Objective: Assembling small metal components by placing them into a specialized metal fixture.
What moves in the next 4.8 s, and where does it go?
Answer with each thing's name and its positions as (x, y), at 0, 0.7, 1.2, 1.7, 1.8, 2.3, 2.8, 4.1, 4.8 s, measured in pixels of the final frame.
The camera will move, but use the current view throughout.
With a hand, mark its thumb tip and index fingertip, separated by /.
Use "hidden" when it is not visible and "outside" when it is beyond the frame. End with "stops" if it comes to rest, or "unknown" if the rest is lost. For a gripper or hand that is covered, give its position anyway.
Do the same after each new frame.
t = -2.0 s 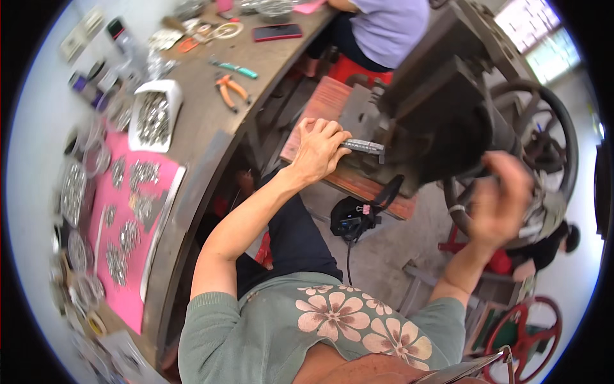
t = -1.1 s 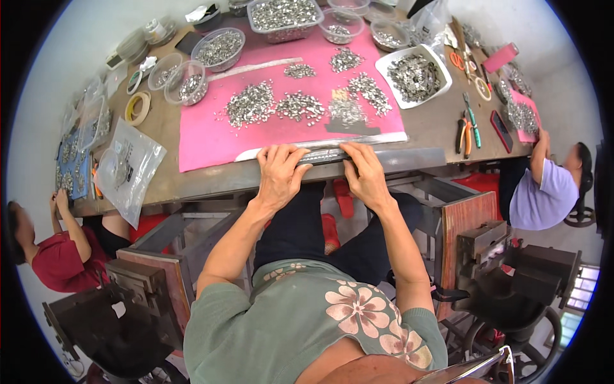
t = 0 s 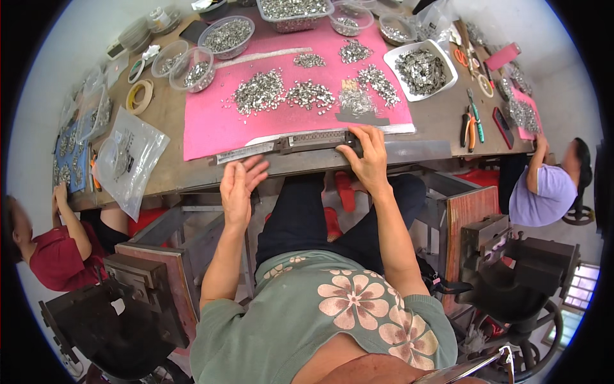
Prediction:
long metal assembly fixture: (302, 143) (301, 137) (312, 136) (311, 133) (311, 133) (311, 133) (311, 133) (330, 133) (333, 134)
left hand: (237, 163)/(243, 152) (309, 153)/(292, 123) (306, 155)/(292, 129) (333, 135)/(330, 107) (359, 117)/(360, 91) (373, 126)/(378, 113) (375, 105)/(374, 101) (323, 131)/(322, 128) (328, 140)/(324, 131)
right hand: (340, 147)/(352, 128) (346, 137)/(342, 129) (418, 88)/(417, 80) (392, 117)/(388, 108) (391, 115)/(389, 105) (393, 125)/(389, 117) (394, 119)/(394, 115) (340, 141)/(342, 135) (387, 113)/(390, 111)

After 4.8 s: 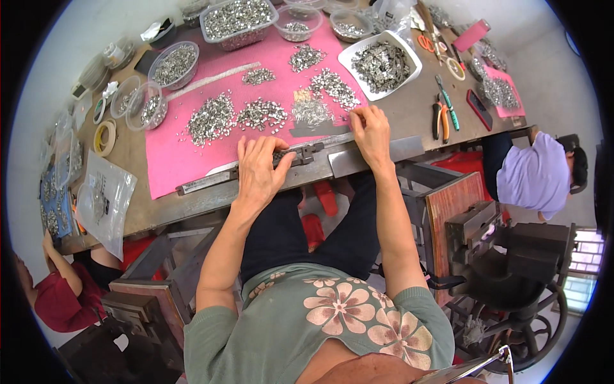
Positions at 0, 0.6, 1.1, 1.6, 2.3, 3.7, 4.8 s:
left hand: (289, 156)/(282, 148) (274, 157)/(273, 154) (272, 155)/(270, 151) (269, 157)/(268, 153) (275, 154)/(274, 142) (276, 154)/(272, 141) (260, 151)/(232, 131)
right hand: (350, 116)/(353, 114) (355, 116)/(357, 113) (353, 117)/(354, 114) (351, 117)/(352, 114) (294, 156)/(292, 152) (305, 153)/(300, 146) (306, 149)/(309, 142)

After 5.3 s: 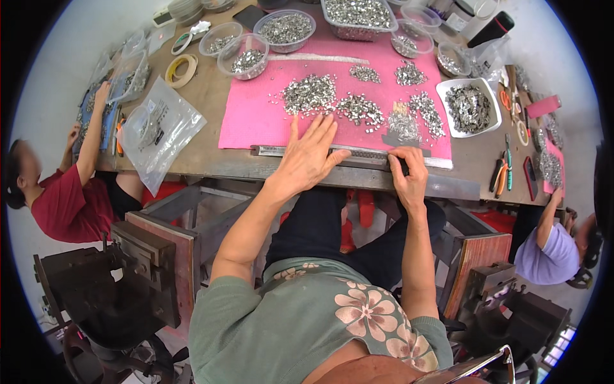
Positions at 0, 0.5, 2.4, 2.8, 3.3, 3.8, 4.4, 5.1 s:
long metal assembly fixture: (353, 157) (330, 156) (340, 158) (345, 159) (348, 158) (331, 154) (354, 160) (329, 156)
left hand: (344, 153)/(330, 121) (309, 119)/(306, 115) (331, 147)/(331, 144) (336, 155)/(337, 150) (344, 153)/(341, 144) (318, 121)/(316, 116) (348, 156)/(346, 152) (287, 125)/(284, 122)
right hand: (391, 158)/(393, 154) (341, 126)/(337, 120) (339, 124)/(342, 121) (352, 155)/(355, 150) (349, 135)/(349, 133) (333, 117)/(334, 114) (361, 157)/(363, 152) (331, 120)/(332, 116)

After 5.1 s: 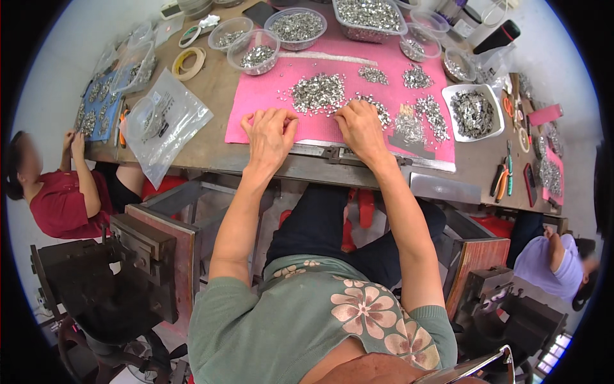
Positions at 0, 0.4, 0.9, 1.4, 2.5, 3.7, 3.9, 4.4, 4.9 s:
left hand: (294, 122)/(291, 118) (294, 122)/(291, 119) (295, 122)/(292, 120) (294, 123)/(291, 121) (336, 133)/(332, 111) (325, 126)/(324, 123) (321, 126)/(323, 120) (322, 127)/(320, 125) (338, 132)/(337, 129)
right hand: (338, 118)/(340, 115) (363, 138)/(365, 135) (370, 157)/(371, 154) (337, 118)/(340, 115) (377, 153)/(376, 146) (348, 122)/(345, 118) (350, 121)/(347, 116) (355, 123)/(357, 121) (380, 158)/(383, 156)

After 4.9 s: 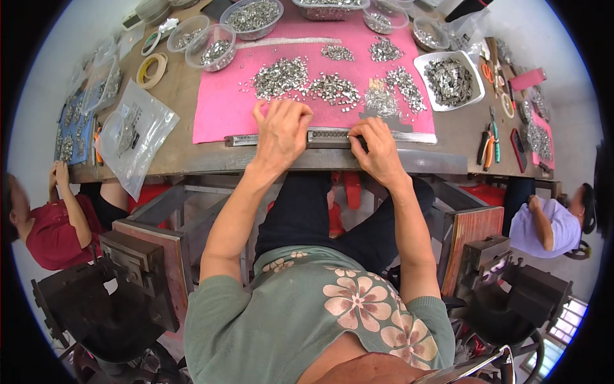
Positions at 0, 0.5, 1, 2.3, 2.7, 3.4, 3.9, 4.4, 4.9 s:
left hand: (306, 116)/(304, 114) (306, 145)/(296, 131) (307, 156)/(298, 144) (312, 119)/(308, 114) (313, 115)/(310, 111) (314, 120)/(311, 117) (313, 122)/(310, 118) (311, 136)/(311, 130) (312, 131)/(312, 126)
right hand: (353, 137)/(356, 135) (367, 147)/(373, 132) (364, 155)/(375, 142) (362, 122)/(359, 114) (332, 118)/(332, 113) (331, 117)/(334, 113) (329, 121)/(332, 116) (327, 135)/(327, 129) (327, 121)/(330, 118)

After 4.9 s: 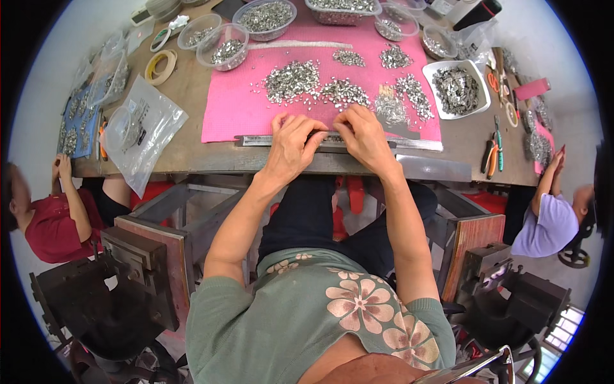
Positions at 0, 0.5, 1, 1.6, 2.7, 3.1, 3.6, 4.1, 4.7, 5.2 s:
long metal assembly fixture: (328, 143) (334, 142) (332, 141) (332, 141) (342, 144) stops
left hand: (322, 135)/(322, 129) (335, 136)/(328, 128) (334, 120)/(344, 106) (331, 117)/(328, 114) (338, 141)/(335, 135) (334, 134)/(337, 129) (340, 134)/(338, 130) (344, 137)/(339, 129) (345, 116)/(341, 113) (345, 122)/(342, 120)
right hand: (338, 125)/(340, 122) (349, 124)/(348, 121) (349, 117)/(353, 115) (352, 126)/(354, 124) (346, 121)/(347, 118) (351, 125)/(353, 123) (355, 123)/(354, 119) (356, 134)/(359, 132) (356, 119)/(357, 115) (362, 139)/(364, 135)

